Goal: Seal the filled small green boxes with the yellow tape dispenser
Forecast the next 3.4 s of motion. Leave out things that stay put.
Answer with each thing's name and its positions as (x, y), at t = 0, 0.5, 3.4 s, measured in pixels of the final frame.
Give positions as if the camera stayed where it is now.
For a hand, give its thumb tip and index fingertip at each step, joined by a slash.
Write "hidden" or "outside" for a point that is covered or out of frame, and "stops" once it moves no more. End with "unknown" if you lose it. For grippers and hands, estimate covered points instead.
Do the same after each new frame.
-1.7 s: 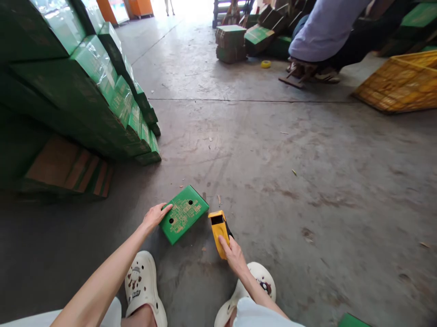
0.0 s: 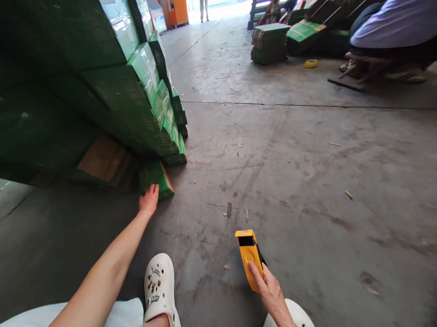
small green cardboard box: (156, 180) (144, 183) (139, 186)
yellow tape dispenser: (251, 259) (259, 268) hidden
left hand: (155, 197)/(159, 185) (150, 195)/(145, 186) (218, 212)/(239, 163)
right hand: (252, 263)/(253, 273) (261, 275)/(261, 281) (283, 230)/(293, 236)

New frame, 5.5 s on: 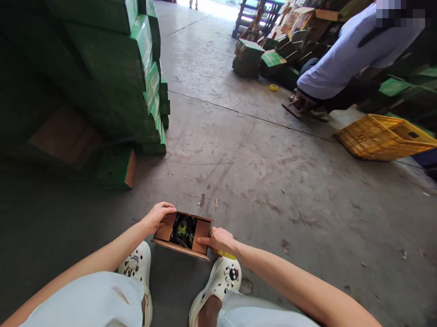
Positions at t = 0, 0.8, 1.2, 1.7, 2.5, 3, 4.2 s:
yellow tape dispenser: hidden (216, 206) (216, 205) (217, 206) (215, 202) (190, 216) (185, 223)
left hand: (178, 208)/(174, 207) (169, 218)/(168, 203) (182, 245)/(187, 215) (185, 238)/(186, 213) (182, 244)/(189, 219) (181, 246)/(187, 221) (177, 245)/(184, 225)

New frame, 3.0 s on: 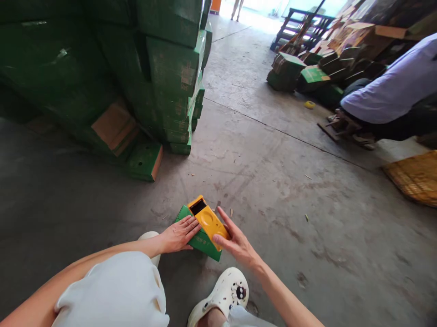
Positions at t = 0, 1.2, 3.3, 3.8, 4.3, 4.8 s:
yellow tape dispenser: (210, 223) (204, 228) (201, 233) (201, 233) (201, 238) (236, 257)
left hand: (192, 249)/(202, 226) (188, 247)/(198, 229) (174, 211)/(173, 212) (167, 206)/(171, 203) unknown
right hand: (216, 234)/(219, 208) (204, 225)/(209, 237) (197, 232)/(210, 240) (197, 229)/(211, 239) (192, 232)/(210, 240) (228, 253)/(245, 264)

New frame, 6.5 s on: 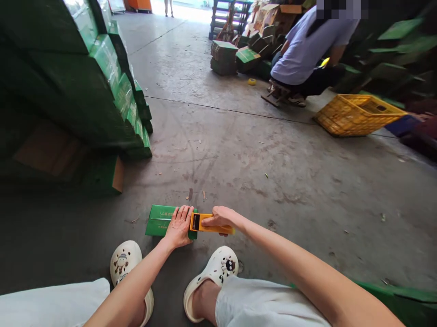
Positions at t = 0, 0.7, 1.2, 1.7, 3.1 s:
small green cardboard box: (171, 223) (172, 222) (174, 219) (181, 224) (181, 224)
yellow tape dispenser: (211, 223) (207, 223) (220, 219) (211, 222) (217, 227)
left hand: (191, 238)/(195, 208) (192, 238)/(195, 207) (176, 232)/(173, 204) (180, 215)/(186, 223) (165, 213)/(166, 217)
right hand: (201, 225)/(215, 229) (203, 226)/(210, 226) (213, 218)/(221, 219) (206, 226)/(218, 227) (211, 225)/(225, 229)

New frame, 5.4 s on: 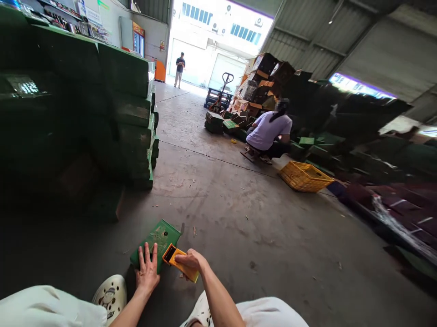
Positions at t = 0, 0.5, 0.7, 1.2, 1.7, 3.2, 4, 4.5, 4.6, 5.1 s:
small green cardboard box: (156, 247) (159, 245) (167, 253) (171, 267) (172, 269) (158, 258) (166, 261) (171, 257) (170, 257) (160, 254)
yellow tape dispenser: (180, 262) (183, 264) (181, 264) (177, 264) (192, 287) (185, 269) (192, 276) (200, 267) (199, 267) (181, 280)
left hand: (156, 274)/(157, 245) (155, 272)/(159, 247) (167, 273)/(167, 251) (164, 280)/(156, 256) (168, 291)/(159, 257) (156, 269)/(151, 245) (179, 265)/(168, 240) (179, 271)/(174, 243) (174, 271)/(170, 242) (155, 246)/(147, 235)

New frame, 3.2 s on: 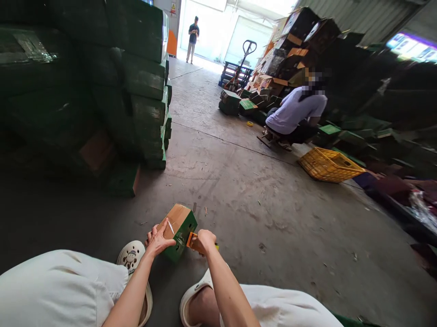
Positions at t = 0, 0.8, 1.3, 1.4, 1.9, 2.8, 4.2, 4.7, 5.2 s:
small green cardboard box: (174, 232) (182, 234) (189, 232) (188, 232) (178, 229) (162, 217) (143, 177) (118, 171) (124, 163)
yellow tape dispenser: (199, 243) (205, 250) (213, 244) (212, 244) (195, 252) (195, 251) (185, 241) (184, 243) (189, 242)
left hand: (172, 241)/(166, 220) (193, 240)/(183, 217) (192, 245)/(188, 220) (188, 244)/(184, 219) (171, 221)/(163, 210) (159, 213)/(157, 202) (135, 175)/(121, 166) (115, 178)/(110, 178) (133, 179)/(124, 175)
right hand: (198, 240)/(200, 240) (204, 247)/(209, 252) (214, 236)/(214, 249) (214, 236)/(213, 249) (196, 246)/(198, 253) (195, 244)/(198, 252) (185, 234)/(187, 244) (184, 236)/(187, 246) (188, 235)/(191, 246)

